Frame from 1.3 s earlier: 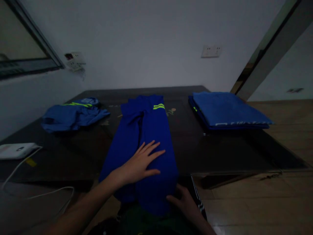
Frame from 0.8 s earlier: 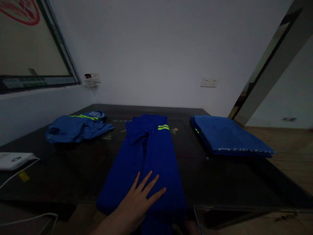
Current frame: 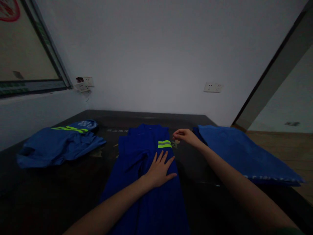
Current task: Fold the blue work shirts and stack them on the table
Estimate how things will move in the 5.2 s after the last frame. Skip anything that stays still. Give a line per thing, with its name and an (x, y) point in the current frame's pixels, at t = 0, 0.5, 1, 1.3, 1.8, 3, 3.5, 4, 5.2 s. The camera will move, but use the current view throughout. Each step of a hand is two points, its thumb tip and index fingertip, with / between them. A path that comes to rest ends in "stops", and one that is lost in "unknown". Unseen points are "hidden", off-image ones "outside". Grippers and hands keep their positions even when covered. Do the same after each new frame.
dark blue work shirt: (145, 176) (143, 168) (144, 171) (142, 174) (142, 181) (144, 181) (144, 182) (144, 181) (148, 178)
left hand: (176, 177)/(175, 158) (179, 182)/(179, 162) (180, 179)/(180, 162) (149, 150)/(153, 148) (137, 169)/(145, 157) (141, 170)/(147, 162) (142, 173)/(144, 161) (135, 176)/(142, 175) (148, 185)/(153, 170)
right hand: (174, 136)/(172, 136) (157, 125)/(160, 129) (161, 124)/(161, 125) (153, 144)/(149, 146) (155, 157)/(151, 158) (151, 157)/(150, 158) (147, 160)/(147, 159) (147, 158)/(147, 157) (154, 150)/(154, 144)

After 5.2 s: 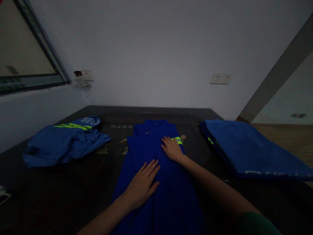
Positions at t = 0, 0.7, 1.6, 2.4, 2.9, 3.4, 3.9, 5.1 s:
dark blue work shirt: (156, 175) (155, 176) (155, 172) (154, 171) (155, 175) (154, 176) (154, 176) (155, 197)
left hand: (158, 183)/(162, 167) (160, 153)/(159, 151) (153, 145)/(151, 139) (141, 145)/(142, 140) (154, 172)/(157, 156) (151, 175)/(153, 169) (151, 182)/(157, 167) (149, 205)/(157, 186)
right hand: (161, 146)/(160, 140) (169, 135)/(167, 134) (166, 129)/(165, 125) (159, 133)/(158, 133) (156, 152)/(161, 155) (156, 150)/(163, 154) (155, 153)/(158, 153) (165, 163)/(160, 153)

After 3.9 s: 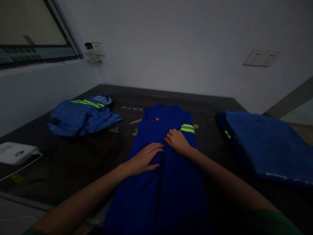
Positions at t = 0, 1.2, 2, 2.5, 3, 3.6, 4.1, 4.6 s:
dark blue work shirt: (162, 160) (163, 180) (161, 177) (174, 215) hidden (172, 146) (169, 147) (167, 146)
left hand: (159, 165)/(166, 153) (157, 187)/(166, 171) outside unknown
right hand: (165, 139)/(167, 139) (176, 151)/(171, 139) outside unknown

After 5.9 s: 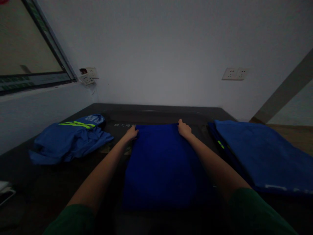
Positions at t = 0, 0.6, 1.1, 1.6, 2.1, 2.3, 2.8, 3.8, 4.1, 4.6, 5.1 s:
left hand: (138, 130)/(138, 129) (129, 155)/(129, 147) (128, 206)/(124, 181) outside/(135, 209) (149, 146)/(149, 138) (136, 131)/(136, 127) (141, 126)/(140, 130) (140, 125)/(136, 125) (139, 128)/(138, 124) (150, 140)/(150, 133) (148, 140)/(147, 133)
right hand: (178, 126)/(179, 123) (149, 127)/(148, 123) (135, 127)/(136, 124) (133, 131)/(133, 129) (158, 124)/(159, 118) (179, 124)/(177, 123) (172, 123)/(170, 124) (174, 126)/(175, 127) (177, 123)/(176, 120) (177, 130)/(179, 125) (179, 127)/(178, 122)

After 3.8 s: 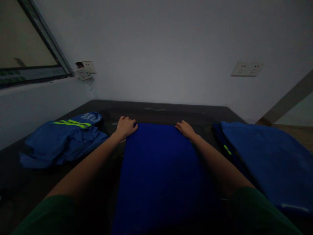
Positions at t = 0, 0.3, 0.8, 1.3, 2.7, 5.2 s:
dark blue work shirt: (160, 170) (160, 171) (161, 167) (162, 168) (158, 170) (296, 168)
left hand: (138, 125)/(134, 126) (137, 129)/(136, 125) (149, 142)/(149, 134) (147, 142)/(146, 134) (157, 215)/(165, 191) (238, 146)/(218, 131)
right hand: (176, 127)/(177, 128) (179, 124)/(178, 121) (179, 131)/(181, 126) (181, 128)/(180, 123) (181, 191)/(175, 171) outside

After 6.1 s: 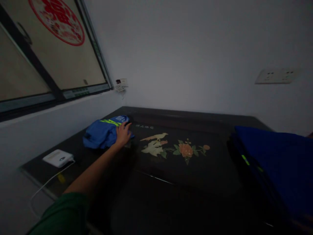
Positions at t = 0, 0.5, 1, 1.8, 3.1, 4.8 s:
light blue work shirt with reflective stripes: (107, 133) (107, 132) (118, 134) (172, 168) (174, 204) (181, 152)
left hand: (130, 131)/(131, 123) (106, 139)/(98, 130) (114, 144)/(117, 135) (157, 173)/(167, 162) (161, 157)/(167, 161) (72, 64)/(84, 65)

